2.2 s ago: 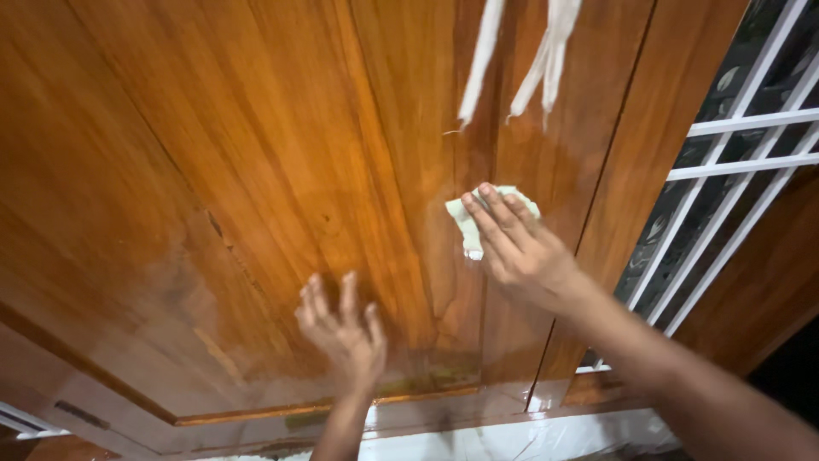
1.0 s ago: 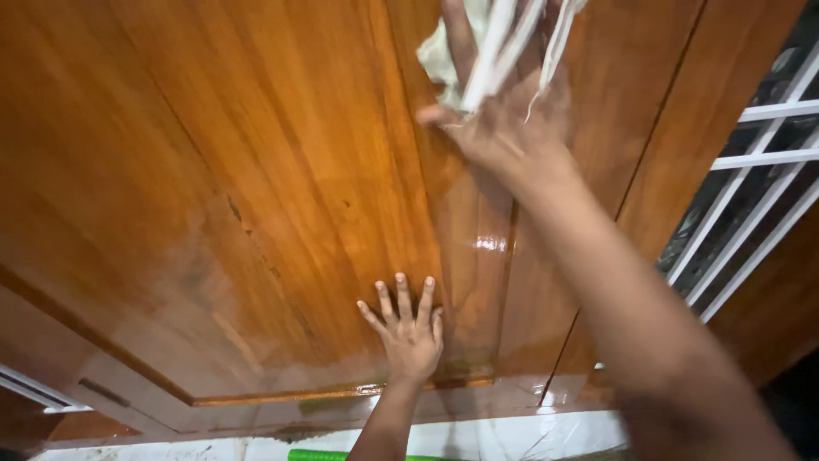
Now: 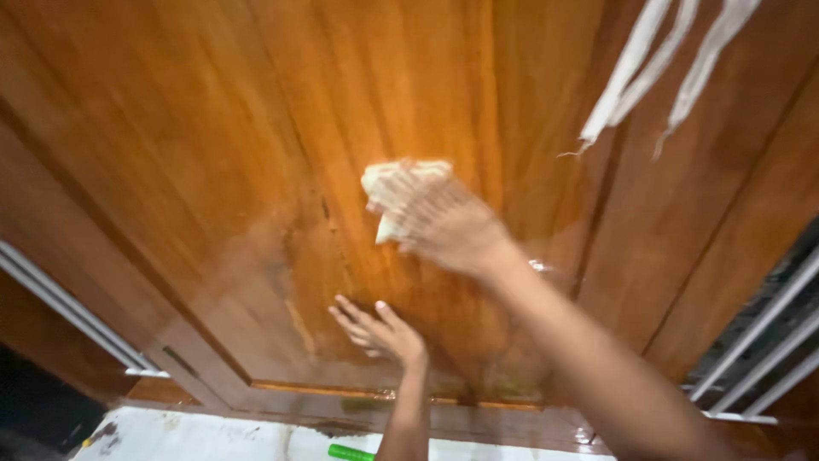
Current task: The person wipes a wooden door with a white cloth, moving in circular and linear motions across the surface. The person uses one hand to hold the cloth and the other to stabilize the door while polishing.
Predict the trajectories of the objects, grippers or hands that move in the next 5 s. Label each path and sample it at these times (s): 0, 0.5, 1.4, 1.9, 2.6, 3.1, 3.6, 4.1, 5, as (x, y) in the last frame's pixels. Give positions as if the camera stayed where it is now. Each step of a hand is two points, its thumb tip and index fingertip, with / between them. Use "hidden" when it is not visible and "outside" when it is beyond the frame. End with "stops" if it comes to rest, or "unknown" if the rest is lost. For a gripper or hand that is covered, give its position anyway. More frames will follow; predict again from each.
white cloth: (401, 193) (326, 239) (524, 145) (498, 288) (524, 304) (637, 184) (572, 389) (722, 162) (663, 281)
left hand: (378, 302)/(340, 299) (349, 326)/(332, 322) (430, 297)/(420, 270) (447, 298)/(438, 264) (464, 302)/(447, 270) (467, 301)/(448, 269) (479, 308)/(452, 273) (485, 305)/(452, 269) (485, 306)/(453, 270)
right hand: (399, 237)/(377, 194) (359, 269)/(325, 240) (474, 211)/(484, 159) (475, 322)/(477, 281) (500, 330)/(493, 298) (582, 229)/(594, 190) (607, 419)/(566, 394) (635, 220)/(664, 155) (603, 305)/(636, 268)

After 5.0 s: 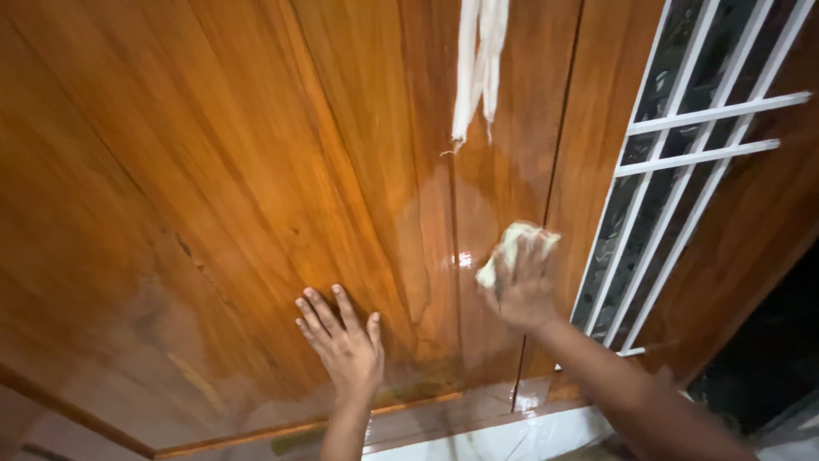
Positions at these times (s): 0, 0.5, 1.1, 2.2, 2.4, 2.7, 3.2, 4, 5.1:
white cloth: (518, 252) (412, 90) (372, 329) (222, 251) (149, 259) (389, 173) (104, 172) (273, 310) (241, 303)
left hand: (375, 312)/(334, 286) (370, 311)/(331, 287) (327, 320)/(296, 298) (277, 265)/(206, 254) (209, 252)/(124, 254) (420, 204)/(395, 155) (185, 187)/(115, 162) (318, 297)/(264, 308) (304, 280)/(249, 302)
right hand: (479, 285)/(495, 246) (372, 170)/(400, 81) (392, 359)/(356, 340) (409, 207)/(403, 175) (435, 179)/(461, 118) (459, 151)/(472, 115) (447, 164)/(455, 120) (441, 164)/(463, 112) (422, 171)/(451, 116)

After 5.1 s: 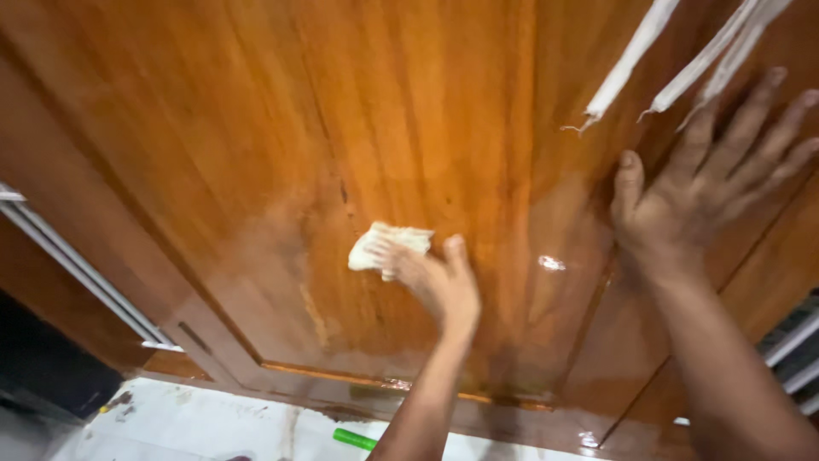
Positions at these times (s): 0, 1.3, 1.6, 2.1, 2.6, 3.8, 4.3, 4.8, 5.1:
white cloth: (388, 248) (498, 256) (545, 321) (576, 204) (546, 258) (541, 293) (576, 283) (536, 285) (475, 266)
left hand: (450, 244)/(393, 250) (532, 304)/(527, 267) (535, 346)/(565, 321) (595, 264)/(619, 223) (562, 306)/(576, 272) (533, 324)/(555, 302) (567, 305)/(603, 287) (532, 324)/(560, 297) (479, 297)/(499, 273)
right hand: (635, 157)/(705, 96) (655, 160)/(747, 103) (657, 154)/(745, 100) (661, 156)/(743, 89) (662, 160)/(754, 96) (665, 151)/(746, 84) (658, 150)/(739, 83) (654, 151)/(735, 87) (654, 152)/(734, 90)

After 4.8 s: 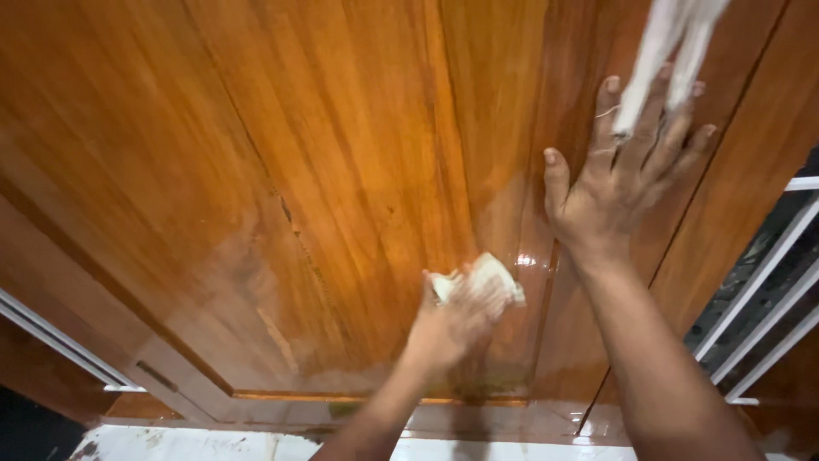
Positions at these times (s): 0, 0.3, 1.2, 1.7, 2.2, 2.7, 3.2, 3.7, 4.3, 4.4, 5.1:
white cloth: (479, 284) (419, 273) (358, 199) (405, 265) (464, 361) (485, 200) (461, 259) (382, 289) (414, 359) (391, 307) (333, 288)
left hand: (480, 323)/(501, 294) (427, 303)/(441, 277) (411, 248)/(387, 205) (426, 300)/(420, 267) (474, 391)/(495, 360) (510, 258)/(509, 213) (488, 312)/(481, 273) (397, 321)/(411, 298) (418, 388)/(433, 353) (407, 343)/(409, 305) (409, 300)/(345, 278)
right hand: (555, 147)/(614, 83) (556, 147)/(613, 85) (557, 152)/(622, 87) (556, 150)/(616, 88) (560, 146)/(622, 82) (563, 153)/(631, 85) (559, 152)/(619, 81) (562, 154)/(624, 86) (554, 148)/(616, 81) stops

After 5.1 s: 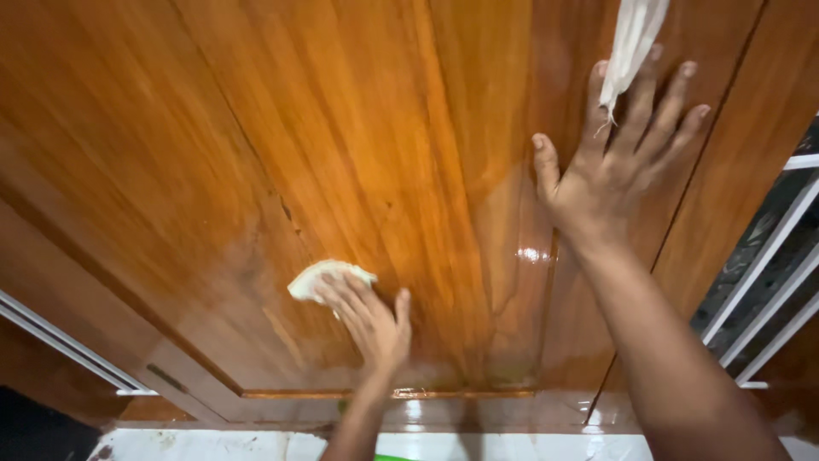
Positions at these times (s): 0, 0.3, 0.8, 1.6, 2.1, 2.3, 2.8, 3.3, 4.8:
white cloth: (330, 282) (296, 216) (372, 336) (391, 199) (511, 236) (340, 216) (505, 290) (369, 298) (304, 209)
left hand: (406, 292)/(342, 271) (373, 248)/(317, 214) (369, 297)/(349, 324) (440, 244)/(412, 200) (526, 289)/(523, 236) (413, 242)/(369, 205) (509, 332)/(513, 291) (431, 317)/(380, 299) (379, 226)/(325, 202)

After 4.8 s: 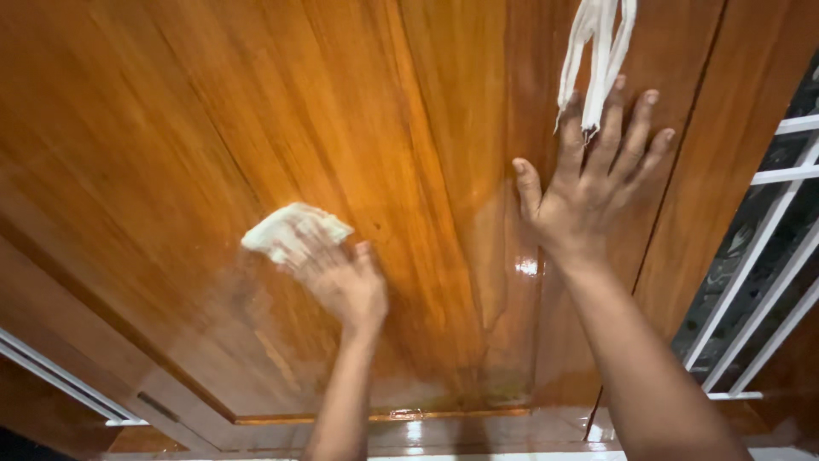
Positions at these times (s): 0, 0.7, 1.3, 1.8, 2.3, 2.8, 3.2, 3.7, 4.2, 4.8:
white cloth: (294, 230) (489, 182) (439, 335) (345, 262) (386, 204) (369, 283) (460, 210) (359, 140) (515, 349) (453, 304)
left hand: (368, 246)/(315, 223) (502, 242)/(519, 214) (473, 371)/(460, 327) (406, 278)/(362, 255) (433, 249)/(405, 207) (442, 290)/(391, 264) (459, 259)/(471, 217) (425, 171)/(376, 137) (496, 383)/(528, 358) (469, 337)/(473, 315)
right hand: (519, 157)/(575, 91) (527, 157)/(569, 94) (524, 157)/(562, 97) (535, 161)/(561, 101) (538, 163)/(568, 105) (537, 156)/(568, 96) (538, 161)/(568, 100) (556, 177)/(567, 117) (565, 179)/(574, 122) (558, 179)/(567, 126)

